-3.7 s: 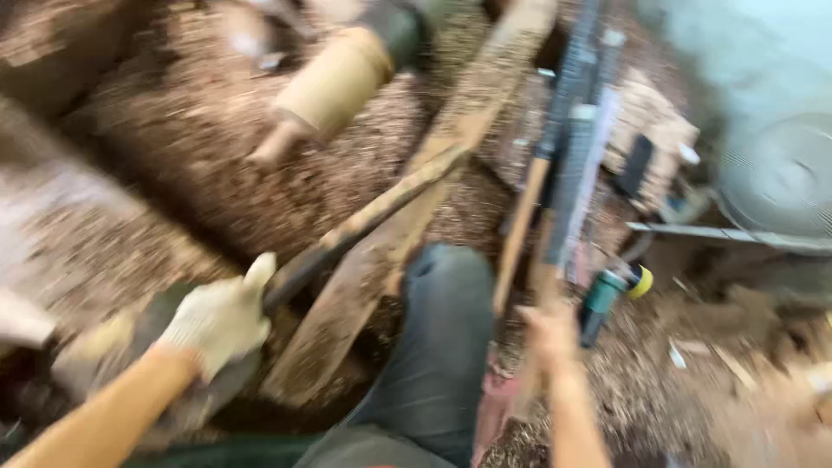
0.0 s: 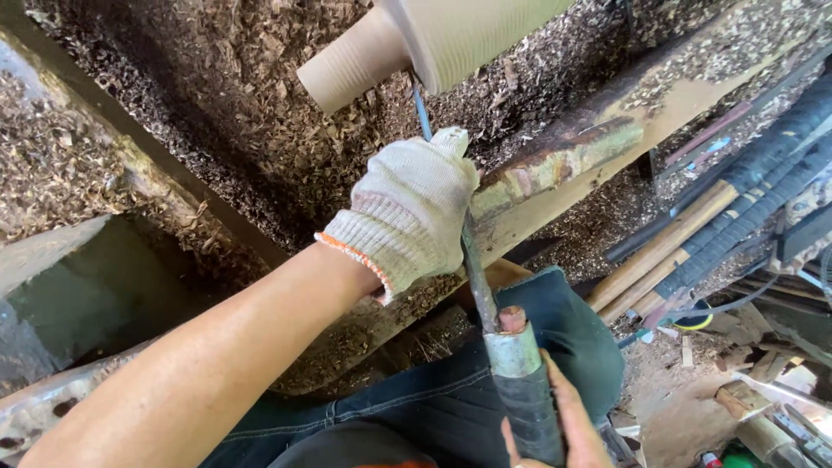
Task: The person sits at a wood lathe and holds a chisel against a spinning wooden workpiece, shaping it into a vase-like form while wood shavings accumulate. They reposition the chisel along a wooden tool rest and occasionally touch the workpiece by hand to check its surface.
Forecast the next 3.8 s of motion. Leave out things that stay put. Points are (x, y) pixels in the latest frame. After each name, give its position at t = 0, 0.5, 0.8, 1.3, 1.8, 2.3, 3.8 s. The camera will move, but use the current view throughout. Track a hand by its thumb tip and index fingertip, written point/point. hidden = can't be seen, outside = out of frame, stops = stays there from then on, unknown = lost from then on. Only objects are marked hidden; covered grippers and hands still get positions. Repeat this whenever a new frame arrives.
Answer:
long chisel with black-wrapped handle: (511, 348) (533, 343) (551, 341) (559, 335) (524, 351) (523, 348) (522, 317)
left hand: (447, 238)/(446, 207) (459, 236)/(453, 205) (468, 238)/(458, 182) (465, 237)/(454, 194) (459, 242)/(454, 205) (458, 244)/(448, 211) (480, 215)/(479, 192)

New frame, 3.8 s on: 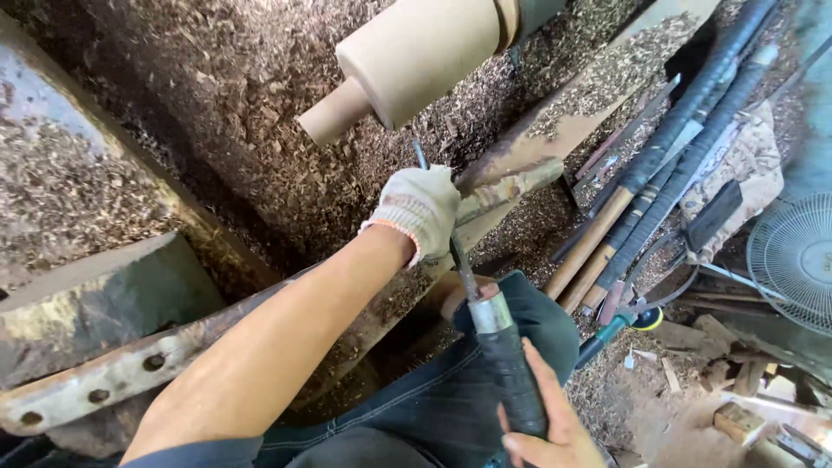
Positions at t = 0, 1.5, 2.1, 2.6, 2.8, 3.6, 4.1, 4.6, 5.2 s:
long chisel with black-wrapped handle: (490, 312) (499, 312) (505, 305) (518, 301) (503, 303) (487, 316) (507, 304) (511, 295) (492, 317)
left hand: (440, 229)/(436, 212) (448, 236)/(439, 218) (450, 232)/(441, 215) (454, 241)/(440, 219) (446, 235)/(437, 212) (437, 244)/(430, 221) (442, 236)/(435, 218) stops
right hand: (505, 446)/(521, 342) (518, 437)/(528, 332) (532, 427)/(538, 326) (555, 417)/(551, 317) (535, 426)/(536, 323) (502, 440)/(518, 340) (540, 423)/(540, 321) (548, 411)/(546, 315) (508, 441)/(523, 342)

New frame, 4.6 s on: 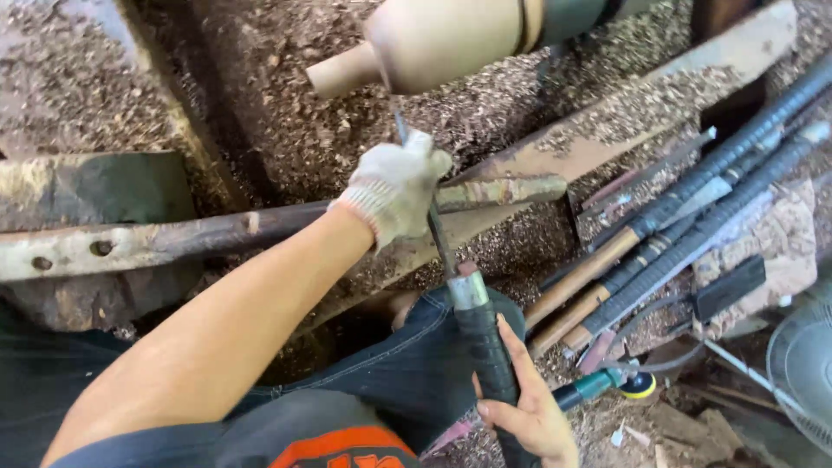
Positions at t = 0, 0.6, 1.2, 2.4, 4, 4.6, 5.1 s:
long chisel with black-wrapped handle: (468, 290) (444, 307) (463, 297) (441, 305) (464, 346) (409, 314) (402, 323)
left hand: (412, 216)/(420, 186) (412, 214)/(416, 180) (416, 210)/(415, 190) (414, 218)/(414, 195) (449, 178)/(434, 196) (386, 212)/(397, 188) (384, 216)/(398, 197)
right hand: (480, 416)/(500, 322) (431, 436)/(471, 343) (473, 426)/(498, 329) (424, 437)/(469, 344) (494, 417)/(462, 416) (381, 467)/(428, 367) outside/(420, 378)

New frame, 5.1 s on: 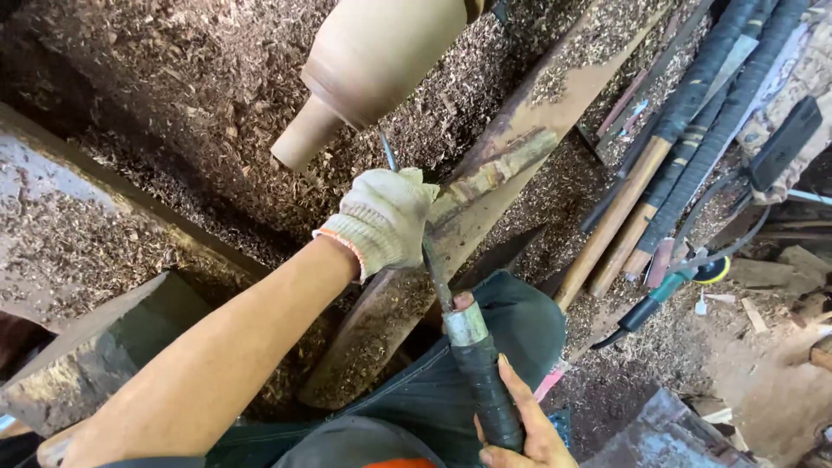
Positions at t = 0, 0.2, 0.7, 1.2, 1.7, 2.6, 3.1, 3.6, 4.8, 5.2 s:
long chisel with black-wrapped handle: (464, 324) (467, 322) (471, 315) (452, 324) (468, 320) (465, 326) (441, 331) (459, 325) (521, 303) (500, 314)
left hand: (411, 234)/(418, 209) (407, 242)/(414, 215) (397, 244)/(392, 224) (404, 250)/(403, 216) (407, 257)/(397, 226) (412, 256)/(403, 226) (400, 250)/(398, 216) (403, 254)/(396, 228) (443, 247)/(432, 225) (439, 250)/(431, 220)
right hand: (483, 457)/(500, 361) (492, 453)/(504, 357) (509, 451)/(509, 344) (457, 460)/(483, 357) (496, 456)/(501, 353) (486, 461)/(499, 355) (436, 463)/(473, 369) (475, 458)/(498, 355) (566, 414)/(564, 318) (526, 441)/(542, 342)

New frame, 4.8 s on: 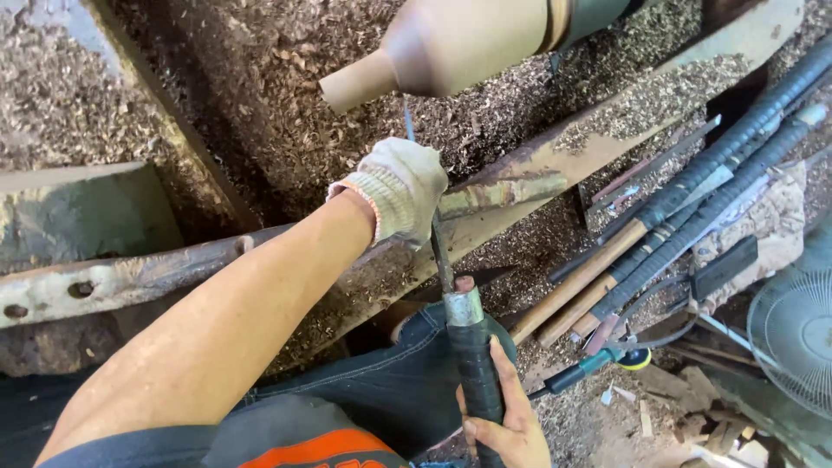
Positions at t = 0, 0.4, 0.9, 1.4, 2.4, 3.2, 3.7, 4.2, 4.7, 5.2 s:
long chisel with black-wrapped handle: (463, 307) (441, 310) (412, 308) (424, 306) (478, 297) (498, 328) (478, 347) (473, 316) stops
left hand: (411, 226)/(407, 202) (405, 227)/(407, 197) (395, 225)/(401, 189) (398, 220)/(403, 189) (431, 220)/(427, 189) (435, 194)/(468, 149) (410, 79)/(389, 11) (440, 208)/(439, 176) (436, 212)/(434, 175) (434, 214)/(438, 184)
right hand: (469, 429)/(495, 338) (424, 443)/(468, 353) (371, 435)/(433, 354) (389, 439)/(446, 356) (480, 425)/(510, 333) (547, 426)/(530, 383) (507, 461)/(512, 390) (493, 456)/(510, 348) (503, 447)/(509, 341) (498, 442)/(507, 340)

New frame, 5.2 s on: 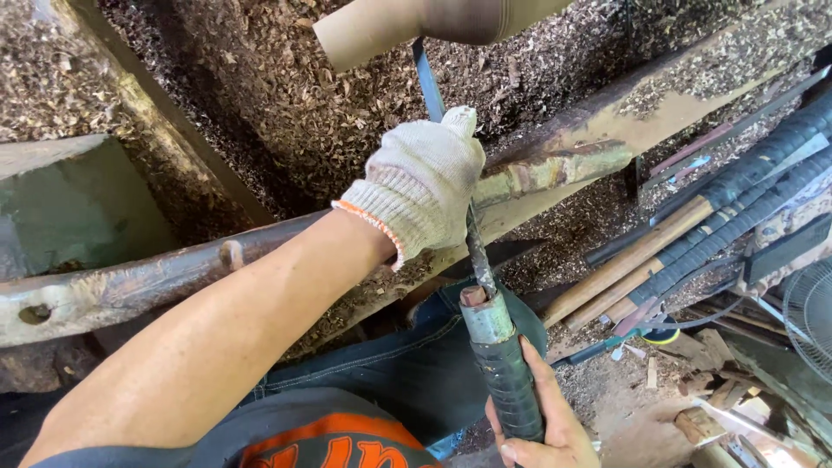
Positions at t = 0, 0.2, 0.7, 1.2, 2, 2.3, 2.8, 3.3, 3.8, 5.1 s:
long chisel with black-wrapped handle: (487, 317) (490, 317) (482, 318) (456, 323) (450, 325) (468, 322) (486, 317) (493, 312) (482, 316) (503, 320)
left hand: (446, 210)/(451, 174) (449, 211)/(453, 167) (447, 217)/(456, 177) (444, 218)/(457, 182) (439, 215)/(454, 184) (445, 215)/(451, 185) (450, 218)/(448, 180) (453, 218)/(451, 176) (453, 220)/(461, 188) (489, 202)/(484, 194)
right hand: (508, 452)/(519, 337) (511, 449)/(521, 336) (497, 459)/(512, 341) outside/(483, 364) outside/(478, 367) outside/(500, 358) (504, 446)/(520, 340) (510, 439)/(523, 333) (490, 452)/(510, 344) (510, 460)/(530, 354)

